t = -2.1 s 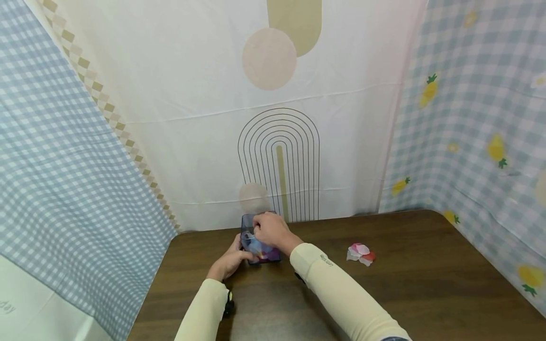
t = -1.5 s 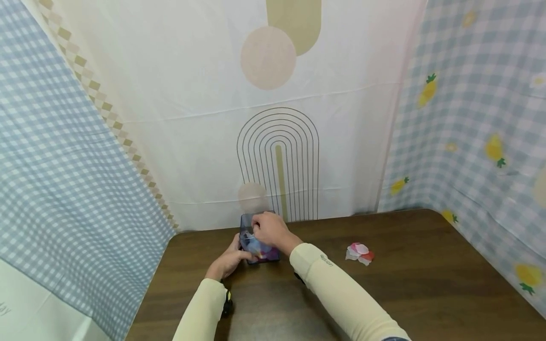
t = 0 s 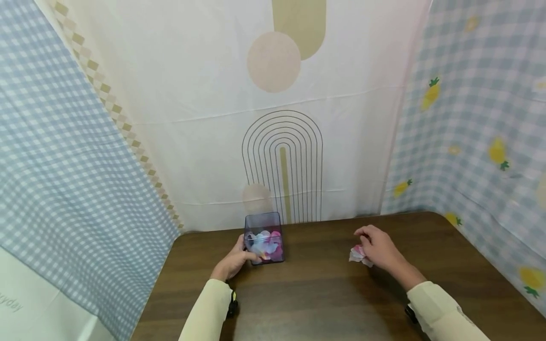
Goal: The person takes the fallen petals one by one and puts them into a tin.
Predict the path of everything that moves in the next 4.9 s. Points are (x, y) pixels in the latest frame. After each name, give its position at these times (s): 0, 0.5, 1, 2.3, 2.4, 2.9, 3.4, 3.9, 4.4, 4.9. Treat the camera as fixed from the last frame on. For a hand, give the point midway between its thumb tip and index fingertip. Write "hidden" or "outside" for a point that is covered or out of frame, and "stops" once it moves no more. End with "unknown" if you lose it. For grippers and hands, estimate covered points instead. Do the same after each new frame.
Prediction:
pink and white petal: (359, 250) (361, 251) (361, 249) (325, 245) (318, 248) (315, 253) (297, 235) (272, 225) (268, 222) (257, 224)
right hand: (359, 236) (363, 247) (364, 251) (330, 245) (324, 248) (320, 253) (302, 236) (277, 225) (272, 223) (263, 224)

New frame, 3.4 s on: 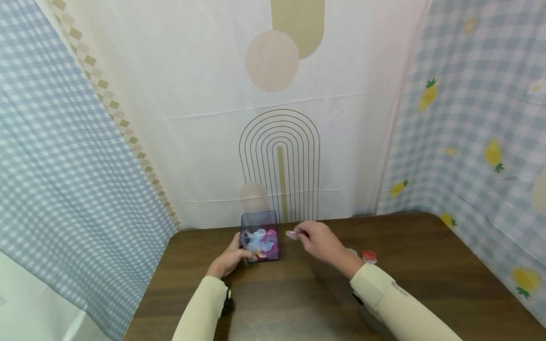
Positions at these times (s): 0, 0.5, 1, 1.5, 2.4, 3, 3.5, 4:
pink and white petal: (293, 234) (268, 223) (264, 220) (253, 222) (252, 227) stops
right hand: (297, 235) (273, 223) (269, 221) (259, 222) (259, 226) stops

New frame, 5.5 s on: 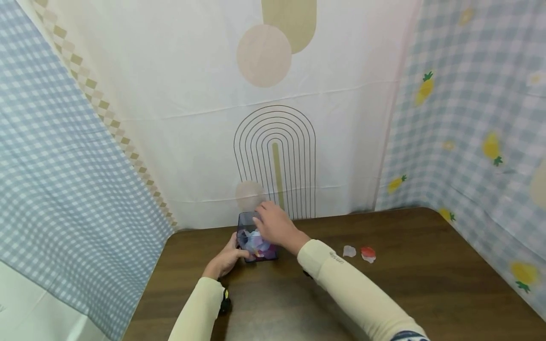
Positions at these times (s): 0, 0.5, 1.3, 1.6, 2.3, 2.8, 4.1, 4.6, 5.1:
red and white petal: (369, 254) (368, 252) (366, 249) (365, 251) (368, 250) (368, 251) (267, 232) (263, 226) (254, 224)
right hand: (257, 214) (327, 218) (363, 249) (365, 255) (369, 252) (370, 253) (272, 238) (262, 226) (252, 222)

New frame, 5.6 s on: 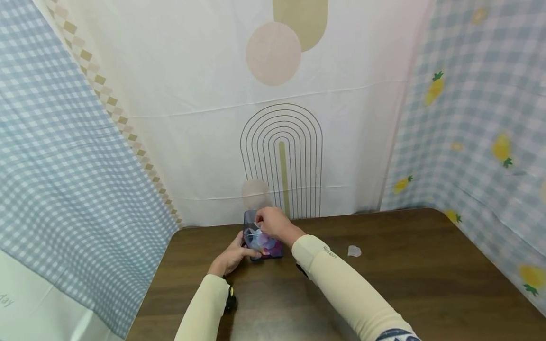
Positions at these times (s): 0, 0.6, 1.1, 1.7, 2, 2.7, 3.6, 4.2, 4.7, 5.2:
white petal: (354, 251) (354, 251) (354, 251) (354, 251) (354, 251) (353, 250) (349, 244) (302, 222) (270, 212) (261, 214)
right hand: (260, 224) (260, 223) (260, 223) (302, 217) (343, 235) (352, 250) (349, 245) (303, 224) (271, 214) (261, 216)

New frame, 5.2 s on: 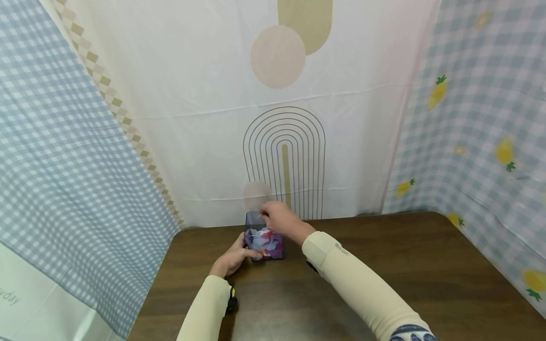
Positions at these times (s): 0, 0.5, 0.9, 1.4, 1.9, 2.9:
white petal: (263, 215) (258, 224) (258, 226) (258, 227) (260, 229) (263, 233)
right hand: (263, 217) (262, 225) (259, 224) (258, 224) (261, 221) (341, 242)

